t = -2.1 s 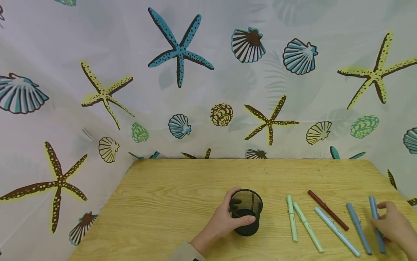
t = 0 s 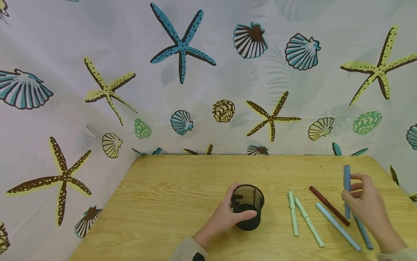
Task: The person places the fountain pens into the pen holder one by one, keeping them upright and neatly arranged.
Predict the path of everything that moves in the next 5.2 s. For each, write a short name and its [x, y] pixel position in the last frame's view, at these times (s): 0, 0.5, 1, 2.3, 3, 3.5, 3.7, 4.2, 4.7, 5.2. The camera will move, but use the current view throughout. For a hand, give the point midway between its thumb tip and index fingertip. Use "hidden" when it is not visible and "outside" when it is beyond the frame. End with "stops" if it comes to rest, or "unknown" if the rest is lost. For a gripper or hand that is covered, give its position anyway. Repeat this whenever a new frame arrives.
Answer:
blue fountain pen: [347, 191] [332, 187] [321, 182] [285, 173] [264, 177] [262, 183] [259, 186] [247, 200] stops
right hand: [321, 177] [308, 173] [298, 168] [266, 164] [248, 169] [246, 174] [244, 175] [247, 177] [257, 175] [268, 178]

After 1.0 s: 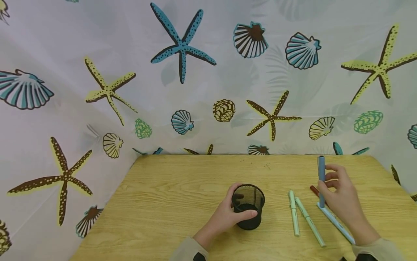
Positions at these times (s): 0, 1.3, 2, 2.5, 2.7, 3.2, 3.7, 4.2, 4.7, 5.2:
blue fountain pen: [322, 181] [285, 173] [265, 176] [262, 182] [260, 185] [247, 200] stops
right hand: [298, 168] [266, 164] [248, 168] [246, 173] [245, 174] [247, 176] [257, 174] [268, 177] [283, 182] [297, 183]

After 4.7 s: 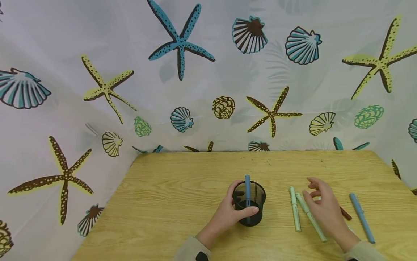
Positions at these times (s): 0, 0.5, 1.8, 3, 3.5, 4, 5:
blue fountain pen: [362, 217] [362, 217] [362, 217] [362, 218] [364, 219] [364, 219] [358, 207]
right hand: [284, 178] [298, 180] [332, 186] [330, 198] [332, 198] [331, 196] [328, 181]

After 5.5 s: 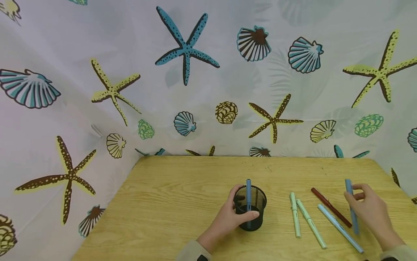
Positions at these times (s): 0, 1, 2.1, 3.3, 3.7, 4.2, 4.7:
blue fountain pen: [352, 207] [328, 196] [300, 187] [272, 179] [264, 177] [262, 184] [262, 189]
right hand: [323, 183] [304, 173] [278, 167] [255, 162] [247, 161] [245, 167] [246, 171]

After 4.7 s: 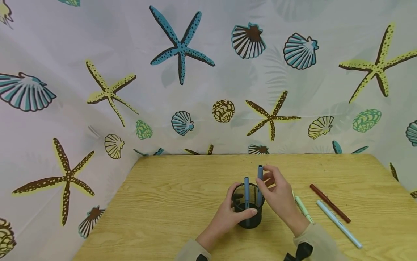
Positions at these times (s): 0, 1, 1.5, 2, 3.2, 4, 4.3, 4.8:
blue fountain pen: [259, 187] [251, 196] stops
right hand: [243, 170] [245, 174] [252, 174] [260, 178] [281, 181] [294, 182] [299, 182] [303, 187]

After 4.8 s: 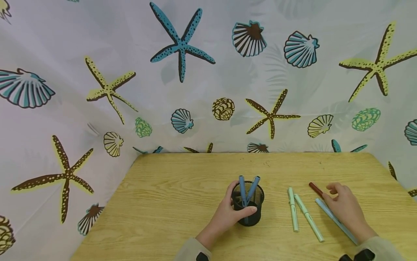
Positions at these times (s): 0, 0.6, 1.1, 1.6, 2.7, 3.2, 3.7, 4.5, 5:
dark red fountain pen: [326, 199] [328, 200] [327, 199] [328, 199] [333, 195] [335, 192] [333, 188] [330, 187] [321, 184]
right hand: [302, 185] [303, 187] [300, 188] [302, 188] [306, 184] [308, 181] [306, 177] [304, 175] [297, 174]

